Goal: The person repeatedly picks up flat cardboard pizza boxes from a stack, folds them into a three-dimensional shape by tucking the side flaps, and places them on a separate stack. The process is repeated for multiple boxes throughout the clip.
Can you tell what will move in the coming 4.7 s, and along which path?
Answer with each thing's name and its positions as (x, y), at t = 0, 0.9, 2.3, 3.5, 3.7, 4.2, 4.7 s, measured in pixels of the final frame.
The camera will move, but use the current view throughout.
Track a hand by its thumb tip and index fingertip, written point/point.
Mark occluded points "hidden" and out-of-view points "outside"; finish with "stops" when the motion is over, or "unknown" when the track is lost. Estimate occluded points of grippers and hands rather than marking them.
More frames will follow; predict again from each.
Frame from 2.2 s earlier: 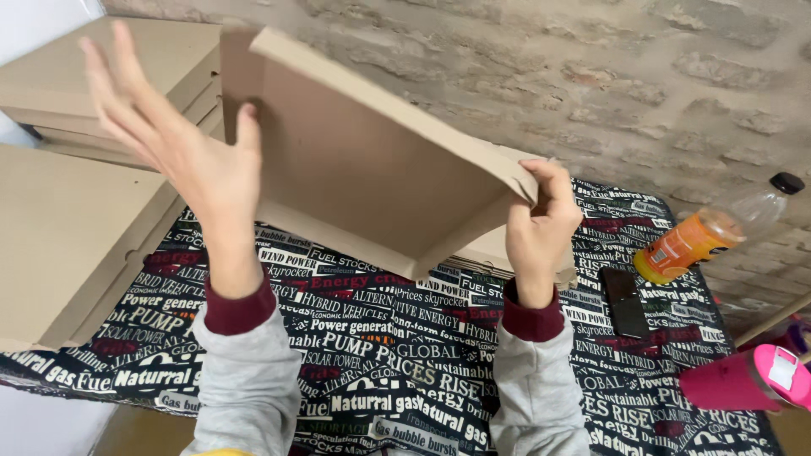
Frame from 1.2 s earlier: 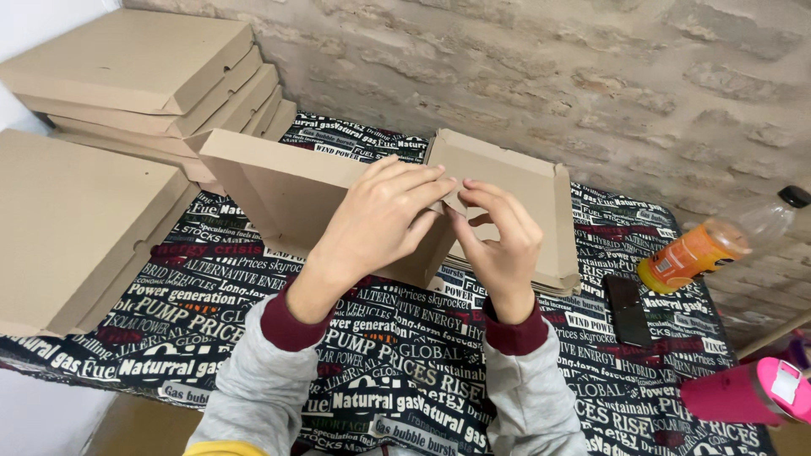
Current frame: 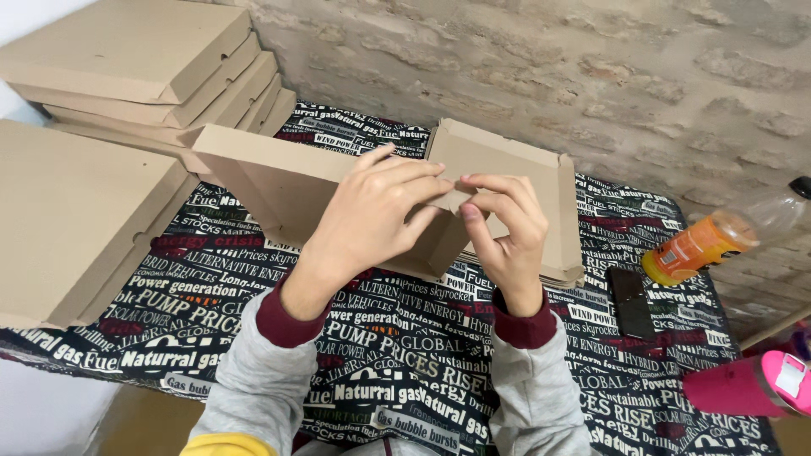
cardboard pizza box half: (317, 205) (363, 157) (507, 186) (480, 199) stops
cardboard pizza box lid: (70, 218) (70, 218) (70, 218) (70, 218) (70, 218) outside outside
left hand: (437, 209)/(446, 191) (295, 108)/(242, 71) (429, 190)/(433, 168) (391, 202)/(385, 182) (304, 206)/(278, 168) outside outside
right hand: (463, 201)/(463, 201) (438, 244)/(439, 243) (570, 237)/(582, 224) (452, 231)/(479, 205) (429, 241)/(437, 212) (375, 288)/(371, 259) (372, 288)/(368, 262)

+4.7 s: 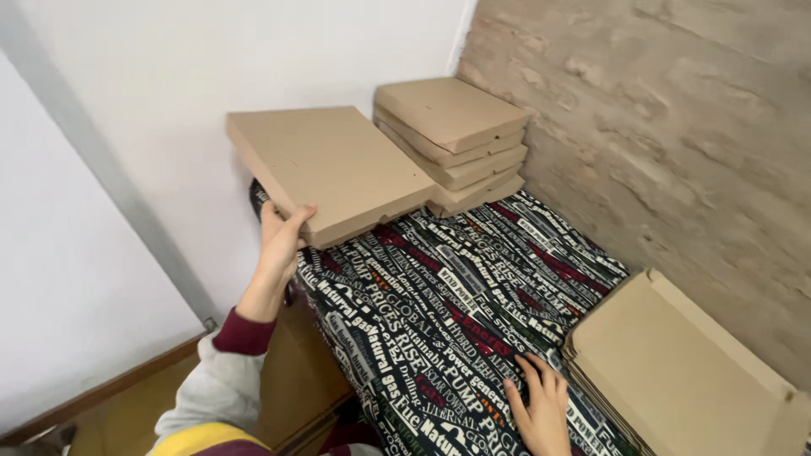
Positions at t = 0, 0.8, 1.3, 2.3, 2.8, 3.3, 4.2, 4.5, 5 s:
cardboard pizza box lid: (329, 165) (537, 236) (540, 240) (553, 201) (499, 230) (545, 288) (512, 266) (603, 271) (625, 266)
left hand: (318, 205)/(295, 201) (542, 285)/(517, 279) (539, 286)/(523, 295) (636, 243)/(630, 221) (633, 294)/(628, 270) (677, 399)/(682, 394) (605, 295)/(661, 296) (546, 173)/(544, 172) (527, 168)/(490, 124)
right hand: (509, 381)/(518, 357) (510, 380)/(518, 358) (511, 382)/(517, 360) (512, 321)/(528, 303) (646, 354)/(636, 337) (705, 365)/(727, 343) (732, 408)/(756, 354) (775, 402)/outside (806, 417)/outside

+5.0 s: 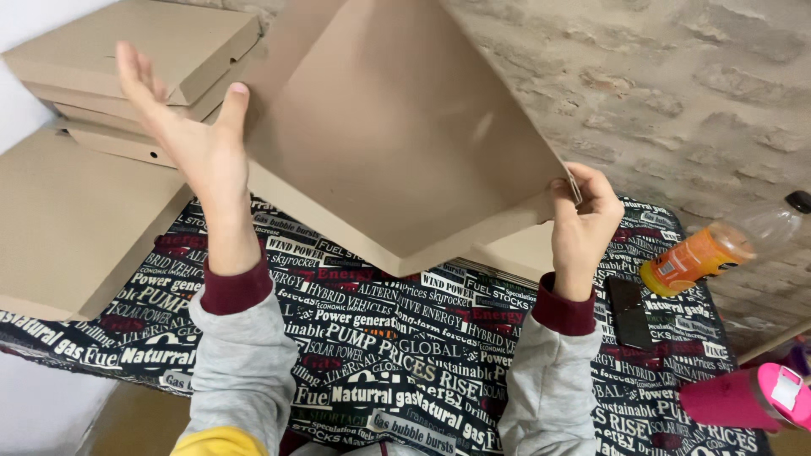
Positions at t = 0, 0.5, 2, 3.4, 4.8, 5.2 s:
cardboard pizza box lid: (399, 139) (306, 216) (385, 155) (322, 213) (371, 182) (464, 140)
left hand: (238, 88)/(144, 50) (452, 210)/(456, 175) (256, 89)/(254, 71) (443, 201)/(458, 184) (351, 122)/(346, 81) (343, 136)/(315, 103)
right hand: (551, 186)/(551, 171) (489, 212)/(476, 172) (519, 188)/(524, 167) (463, 202)/(471, 176) (434, 221)/(444, 219) (540, 185)/(542, 177)

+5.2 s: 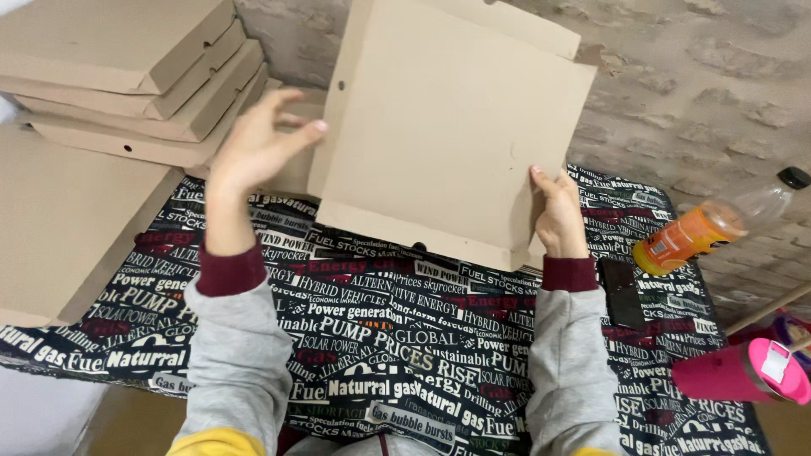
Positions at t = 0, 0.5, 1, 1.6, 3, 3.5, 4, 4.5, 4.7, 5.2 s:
cardboard pizza box lid: (450, 127) (500, 184) (505, 178) (491, 186) stops
cardboard pizza box base: (291, 158) (291, 158) (291, 158) (291, 158) (354, 179) (323, 139) (308, 188) (306, 197) (296, 194) (291, 200)
left hand: (325, 124)/(295, 89) (413, 187)/(417, 166) (416, 205)/(415, 178) (386, 213)/(392, 181) (306, 136)/(289, 94) (234, 76)/(246, 64) (370, 119)/(390, 116) (407, 164)/(427, 162) (426, 177)/(435, 164) (440, 193)/(445, 180)
right hand: (530, 169)/(532, 161) (561, 212)/(571, 201) (561, 230)/(571, 207) (540, 230)/(556, 205) (478, 188)/(467, 160) (475, 207)/(468, 161) (459, 183)/(484, 137) (453, 183)/(463, 168) (460, 184)/(461, 173) (473, 190)/(450, 170)

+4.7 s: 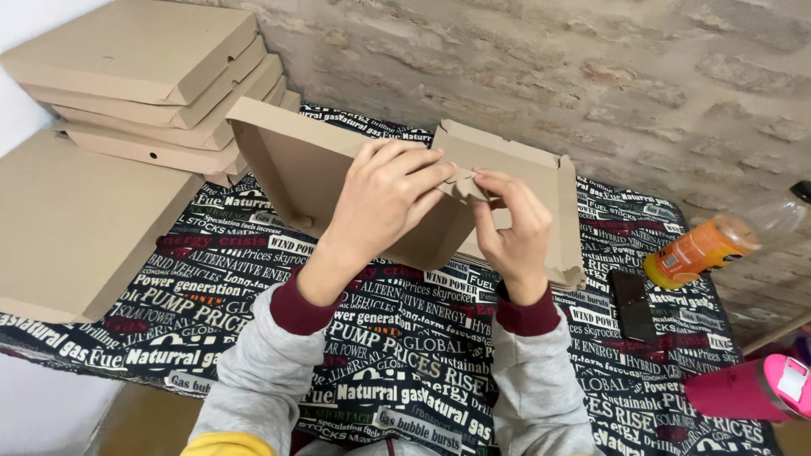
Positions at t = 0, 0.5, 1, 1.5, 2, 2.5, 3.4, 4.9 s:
cardboard pizza box base: (336, 190) (344, 192) (375, 202) (335, 148) (367, 209) (344, 205) (373, 212) (339, 209)
left hand: (443, 184)/(452, 171) (456, 200)/(462, 187) (355, 166)/(368, 90) (224, 89)/(243, 65) (360, 156)/(410, 138) (451, 194)/(466, 177) (330, 172)/(313, 65) (453, 205)/(458, 180)
right hand: (476, 191)/(478, 180) (489, 197)/(467, 177) (485, 190)/(478, 177) (465, 194)/(464, 180) (481, 198)/(489, 159) (485, 190)/(474, 169) (506, 207)/(484, 177) (477, 189)/(483, 190)

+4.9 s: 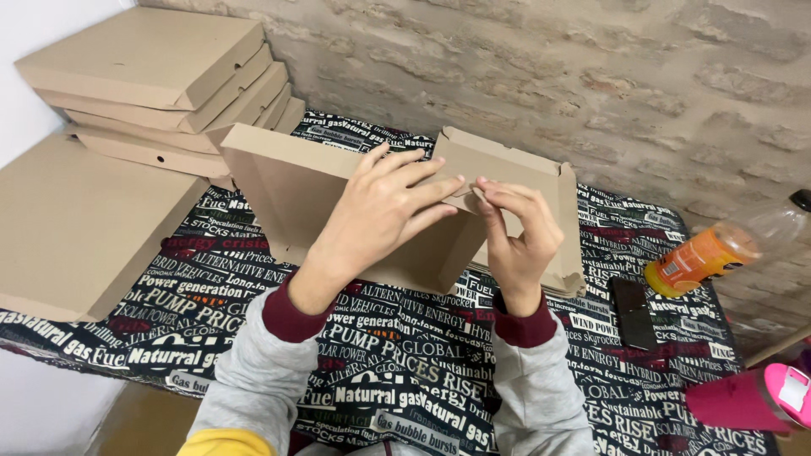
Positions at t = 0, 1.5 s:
cardboard pizza box base: (342, 213) (478, 142)
left hand: (454, 208)/(459, 184) (369, 154)/(356, 133)
right hand: (477, 193)/(483, 194) (543, 211)/(548, 209)

